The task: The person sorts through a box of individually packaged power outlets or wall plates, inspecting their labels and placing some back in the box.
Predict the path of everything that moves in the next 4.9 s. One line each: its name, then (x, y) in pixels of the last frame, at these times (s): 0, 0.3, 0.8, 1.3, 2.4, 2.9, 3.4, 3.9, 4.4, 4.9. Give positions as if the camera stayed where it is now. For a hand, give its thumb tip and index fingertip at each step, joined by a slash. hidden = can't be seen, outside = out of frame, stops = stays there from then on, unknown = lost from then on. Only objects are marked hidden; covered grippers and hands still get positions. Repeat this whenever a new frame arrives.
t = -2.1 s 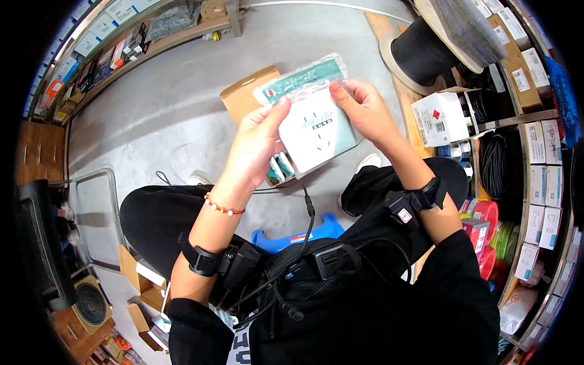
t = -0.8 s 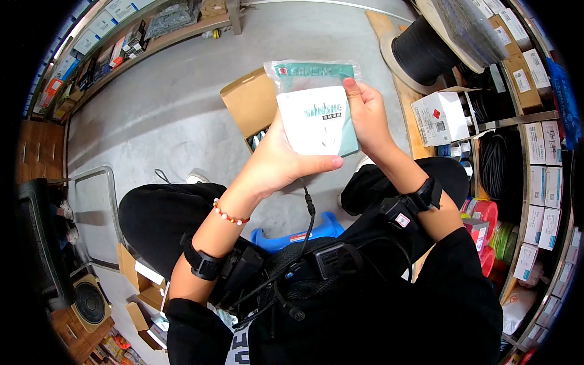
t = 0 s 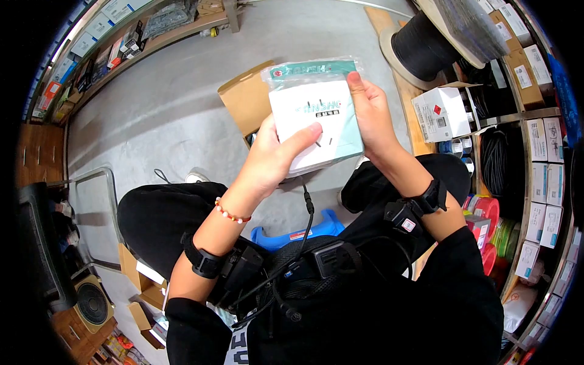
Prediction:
white power outlet in teal and clear plastic bag: (316, 119) (315, 119) (269, 82) (284, 88) (298, 106) (302, 115) (298, 124) (302, 130) (297, 132) (294, 128)
left hand: (320, 126)/(318, 111) (317, 121)/(318, 110) (263, 86)/(271, 77) (262, 84)/(278, 82) (226, 65)/(224, 76) (239, 69)/(241, 81) (275, 97)/(279, 100) (285, 105)/(284, 102) (279, 108)/(291, 105) (279, 107)/(301, 104)
right hand: (351, 71)/(327, 88) (350, 72)/(326, 87) (311, 101)/(298, 105) (302, 117)/(292, 113) (304, 124)/(303, 97) (298, 131)/(297, 108) (295, 127)/(293, 118) (293, 139)/(291, 119) (290, 141)/(287, 119) (288, 145)/(288, 113)

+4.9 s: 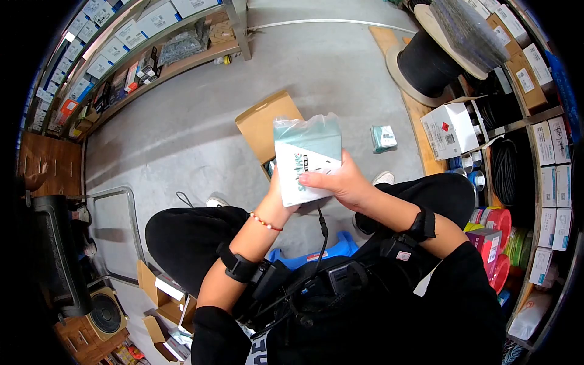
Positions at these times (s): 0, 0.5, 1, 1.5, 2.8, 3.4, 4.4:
white power outlet in teal and clear plastic bag: (308, 162) (313, 164) (311, 164) (316, 152) (310, 166) (312, 154) (310, 158)
left hand: (294, 142)/(313, 139) (276, 151)/(274, 138) (260, 147)/(262, 144) (284, 138)/(282, 122) (254, 150)/(256, 144) (295, 144)/(299, 149) (264, 145)/(259, 138)
right hand: (302, 180)/(301, 150) (315, 187)/(311, 137) (313, 193)/(307, 146) (315, 171)/(313, 144) (313, 189)/(308, 159) (312, 178)/(309, 147) (311, 182)/(308, 147)

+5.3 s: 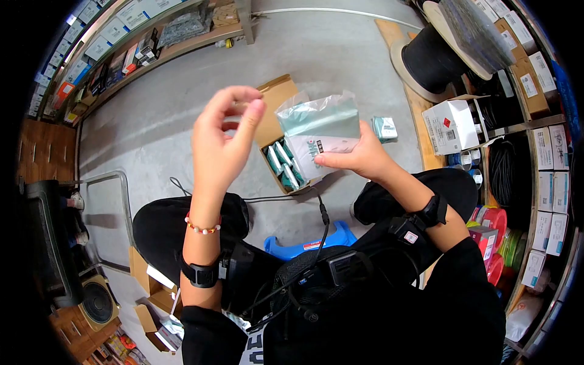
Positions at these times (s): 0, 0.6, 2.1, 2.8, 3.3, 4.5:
white power outlet in teal and clear plastic bag: (320, 138) (320, 137) (313, 131) (315, 132) (319, 138) (339, 174)
left hand: (266, 107)/(261, 105) (292, 122)/(287, 132) (300, 150)/(305, 120) (298, 153)/(306, 123) (304, 160)/(312, 127) (328, 189)/(336, 155)
right hand: (320, 160)/(316, 133) (316, 159)/(314, 133) (344, 125)/(351, 111) (346, 124)/(349, 116) (347, 115)/(349, 108) (341, 130)/(339, 142)

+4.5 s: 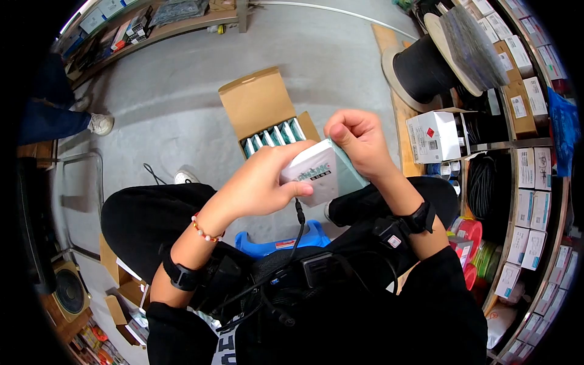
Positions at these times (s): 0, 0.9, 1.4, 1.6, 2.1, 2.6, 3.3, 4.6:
white power outlet in teal and clear plastic bag: (324, 173) (322, 172) (324, 171) (321, 156) (296, 121) (300, 122) (294, 127) (287, 147)
left hand: (310, 189)/(322, 154) (311, 181)/(306, 108) (320, 186)/(324, 127) (312, 168)/(310, 116) (294, 131)/(277, 87) (289, 138)/(278, 91) (290, 139)/(279, 100) (290, 153)/(281, 138)
right hand: (332, 128)/(327, 140) (323, 121)/(310, 100) (324, 128)/(306, 109) (326, 114)/(314, 110) (350, 103)/(346, 102) (352, 108)/(350, 121) (332, 115)/(327, 114) (282, 180)/(286, 119)

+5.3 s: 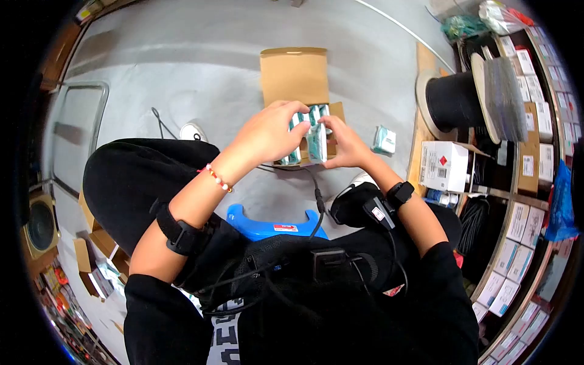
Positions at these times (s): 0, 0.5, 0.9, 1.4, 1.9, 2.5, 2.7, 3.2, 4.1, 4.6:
white power outlet in teal and clear plastic bag: (316, 144) (300, 140) (300, 139) (304, 138) (307, 137) (304, 138) (305, 139) (308, 144) (312, 156) hidden
left hand: (304, 125)/(303, 110) (291, 117)/(288, 104) (290, 118)/(288, 106) (287, 118)/(284, 107) (286, 119)/(283, 108) (288, 121)/(285, 111) (288, 122)/(287, 112) (293, 123)/(292, 113) (307, 125)/(305, 116) (312, 128)/(307, 121)
right hand: (324, 163)/(320, 120) (316, 158)/(306, 135) (315, 156)/(306, 132) (317, 153)/(310, 130) (320, 150)/(315, 128) (315, 152)/(309, 129) (316, 154)/(308, 131) (320, 157)/(312, 133) (323, 163)/(317, 140) (324, 162)/(316, 133)

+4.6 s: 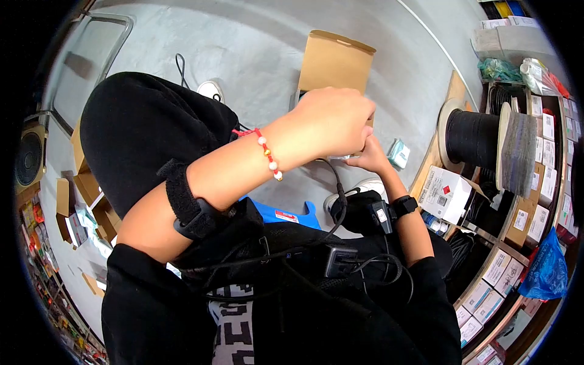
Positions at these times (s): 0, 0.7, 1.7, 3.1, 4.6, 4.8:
right hand: (346, 162)/(347, 131) (341, 158)/(339, 133) (333, 158)/(329, 139) (333, 132)/(335, 121) (331, 146)/(329, 132) (330, 146)/(329, 133)

